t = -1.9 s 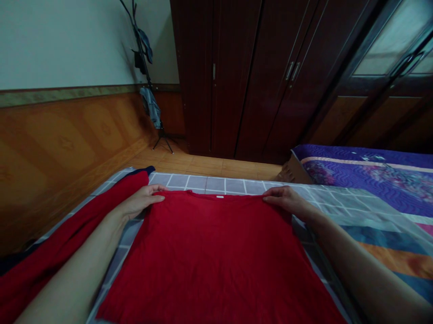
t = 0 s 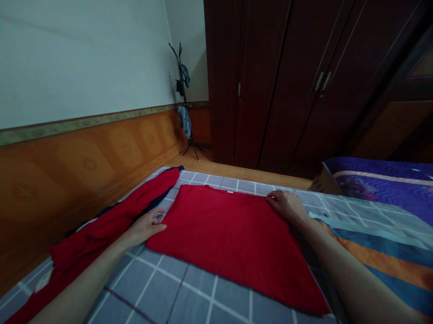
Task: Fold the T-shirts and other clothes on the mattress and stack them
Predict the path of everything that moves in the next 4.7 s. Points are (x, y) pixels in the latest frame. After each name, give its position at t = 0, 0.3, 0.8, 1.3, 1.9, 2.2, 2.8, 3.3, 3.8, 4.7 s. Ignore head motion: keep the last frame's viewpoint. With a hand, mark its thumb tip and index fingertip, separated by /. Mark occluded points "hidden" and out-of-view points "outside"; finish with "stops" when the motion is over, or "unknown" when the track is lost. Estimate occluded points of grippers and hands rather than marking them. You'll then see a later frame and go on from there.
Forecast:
left hand: (168, 224)/(166, 211) (197, 219)/(199, 206) unknown
right hand: (269, 197)/(268, 197) (240, 201)/(241, 188) (273, 230)/(282, 217) (223, 251)/(231, 226) stops

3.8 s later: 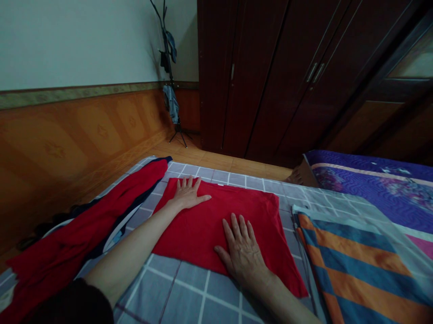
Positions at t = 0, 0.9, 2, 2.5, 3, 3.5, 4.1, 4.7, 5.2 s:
left hand: (210, 195)/(199, 176) (196, 240)/(202, 215) unknown
right hand: (216, 246)/(223, 221) (217, 245)/(223, 220) (214, 251)/(216, 229) (223, 221)/(228, 205) (232, 216)/(241, 202) stops

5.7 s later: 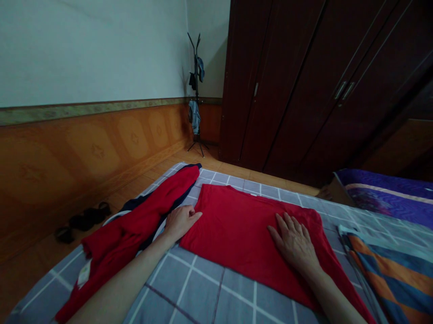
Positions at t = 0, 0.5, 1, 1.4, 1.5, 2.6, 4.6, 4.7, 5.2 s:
left hand: (200, 213)/(193, 219) (199, 215)/(201, 208) (196, 217)/(205, 204) (197, 217)/(204, 204) (197, 217)/(204, 206) (205, 236)/(208, 212) (210, 247)/(216, 225) (210, 247)/(216, 226) (199, 218)/(203, 207)
right hand: (272, 228)/(278, 216) (271, 228)/(278, 216) (272, 229)/(278, 216) (272, 229)/(278, 216) (272, 229)/(278, 216) (272, 230)/(277, 216) (296, 238)/(300, 226) (306, 241)/(315, 231) unknown

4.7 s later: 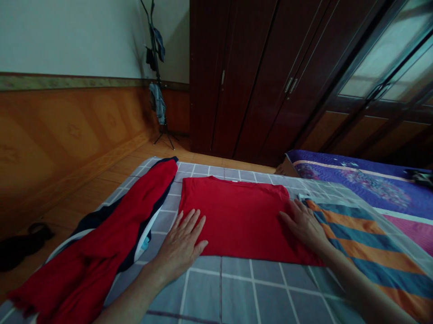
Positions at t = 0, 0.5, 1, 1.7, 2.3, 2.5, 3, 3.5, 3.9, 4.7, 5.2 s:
red T-shirt: (237, 217) (234, 216) (230, 216) (211, 208) (209, 210) (208, 210) (208, 213) (209, 214) (209, 215) (210, 213) (212, 212)
left hand: (204, 241)/(207, 218) (190, 216)/(191, 203) (174, 205)/(174, 200) (178, 207)/(177, 200) (186, 215)/(180, 201) (182, 217)/(181, 202) (181, 221)/(185, 207) (176, 224)/(183, 212) (197, 233)/(208, 224) (200, 237)/(202, 214) (198, 231)/(200, 209)

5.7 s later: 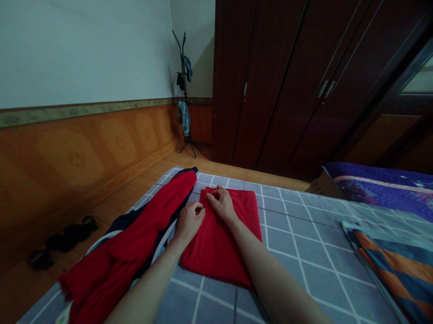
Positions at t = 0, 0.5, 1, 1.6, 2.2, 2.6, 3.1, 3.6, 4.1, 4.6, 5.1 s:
left hand: (202, 208)/(204, 209) (199, 209)/(202, 209) (202, 208)/(204, 210) (198, 205)/(199, 210) (202, 206)/(202, 210) (206, 211)/(204, 214) (205, 211)/(206, 213) (204, 207)/(203, 210) (197, 204)/(196, 213) (202, 208)/(207, 203) (204, 213)/(212, 202)
right hand: (210, 196)/(210, 195) (218, 195)/(216, 199) (215, 194)/(213, 198) (212, 197)/(211, 190) (215, 197)/(212, 196) (217, 195)/(213, 197) (217, 194)/(213, 197) (217, 193)/(213, 195) (217, 191)/(214, 192) (217, 194)/(210, 190) (221, 192)/(216, 186)

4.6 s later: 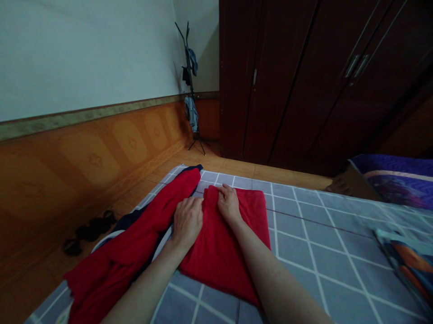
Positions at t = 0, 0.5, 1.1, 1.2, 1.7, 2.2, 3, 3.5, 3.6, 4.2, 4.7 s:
left hand: (204, 209)/(209, 203) (205, 214)/(214, 202) (223, 225)/(216, 204) (224, 226)/(216, 204) (224, 226)/(216, 204) (224, 226)/(216, 204) (252, 203)/(252, 190) (281, 212)/(276, 195) (284, 212)/(279, 193) (252, 220)/(252, 198) (251, 248)/(253, 222)
right hand: (221, 193)/(214, 188) (225, 191)/(220, 184) (227, 184)/(229, 178) (231, 183)/(235, 175) (256, 205)/(265, 192) (246, 249)/(249, 223) outside/(229, 268) (232, 314)/(228, 266) (233, 315)/(228, 267) stops

